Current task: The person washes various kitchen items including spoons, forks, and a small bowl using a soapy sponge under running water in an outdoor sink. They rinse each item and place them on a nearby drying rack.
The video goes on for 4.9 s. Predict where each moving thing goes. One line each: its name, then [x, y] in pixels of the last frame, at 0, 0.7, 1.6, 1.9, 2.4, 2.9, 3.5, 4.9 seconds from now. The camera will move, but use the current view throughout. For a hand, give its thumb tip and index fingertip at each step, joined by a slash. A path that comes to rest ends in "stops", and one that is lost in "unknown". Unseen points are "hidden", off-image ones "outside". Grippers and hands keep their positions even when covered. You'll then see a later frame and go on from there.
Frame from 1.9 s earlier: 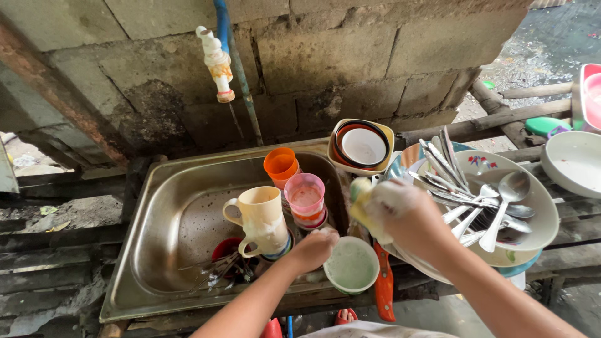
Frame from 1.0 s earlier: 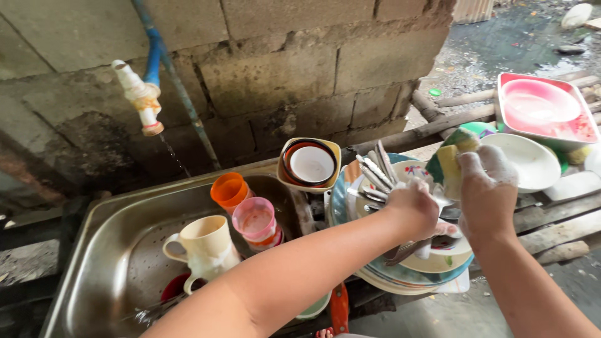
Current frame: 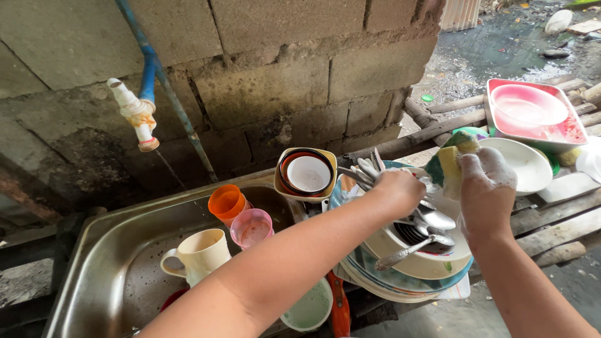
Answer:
yellow and green soapy sponge: [451, 162] [440, 151] [307, 171] [271, 182] [199, 220] [216, 225] [226, 220] [228, 226]
bunch of metal spoons and forks: [385, 183] [357, 169] [230, 209] [209, 224] [179, 237] [166, 238] [181, 254] [170, 241]
left hand: [405, 201]/[407, 199] [367, 164]/[371, 163] [250, 200]/[261, 211] [228, 212]/[238, 205] [211, 239]/[219, 230] [200, 232]/[207, 241] [204, 250]/[214, 269] [198, 229]/[206, 230]
right hand: [467, 156]/[458, 154] [462, 148]/[455, 150] [327, 164]/[317, 163] [279, 184]/[274, 180] [219, 237]/[204, 218] [224, 218]/[216, 218] [227, 229]/[218, 219] [229, 229]/[229, 231]

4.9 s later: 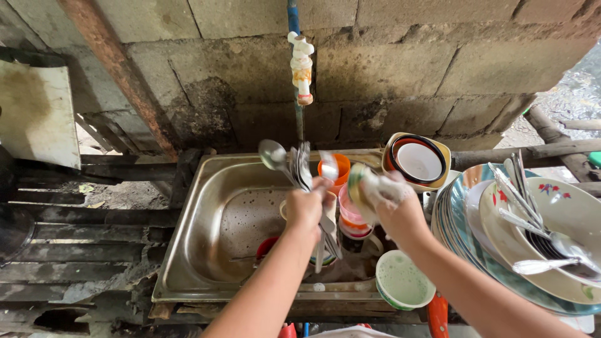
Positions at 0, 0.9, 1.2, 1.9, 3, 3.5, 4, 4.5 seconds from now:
yellow and green soapy sponge: [362, 188] [383, 161] [338, 178] [361, 170] [352, 203] [372, 185] [388, 171] [364, 181]
bunch of metal spoons and forks: [306, 190] [308, 202] [314, 201] [325, 216] [313, 207] [316, 190] [316, 186] [324, 185]
left hand: [326, 186]/[332, 188] [332, 201]/[334, 199] [330, 202]/[336, 200] [335, 201]/[344, 225] [326, 195]/[334, 192] [323, 177]/[333, 179] [327, 175]/[332, 174] [332, 172]/[342, 173]
right hand: [364, 191]/[361, 193] [385, 157]/[382, 155] [344, 200]/[333, 183] [366, 164]/[359, 161] [370, 190]/[353, 188] [387, 169]/[370, 169] [409, 157]/[397, 160] [379, 165]/[368, 169]

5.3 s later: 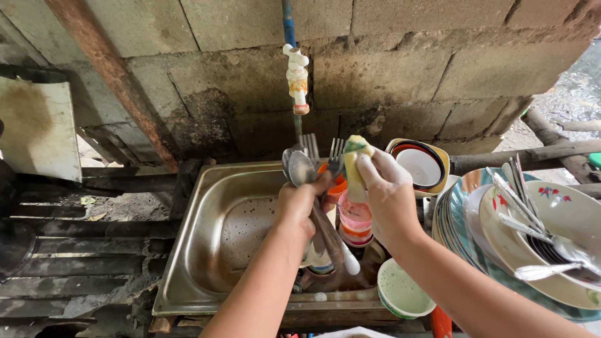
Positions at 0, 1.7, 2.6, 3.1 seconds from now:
yellow and green soapy sponge: [356, 166] [357, 165] [326, 200] [343, 215]
bunch of metal spoons and forks: [316, 192] [323, 203] [302, 187] [294, 181]
left hand: [328, 176]/[327, 174] [331, 199]/[336, 218] [308, 172]/[320, 173] [296, 166]/[308, 163]
right hand: [362, 159]/[353, 151] [353, 188]/[345, 184] [318, 200]/[311, 195] [338, 221]/[328, 213]

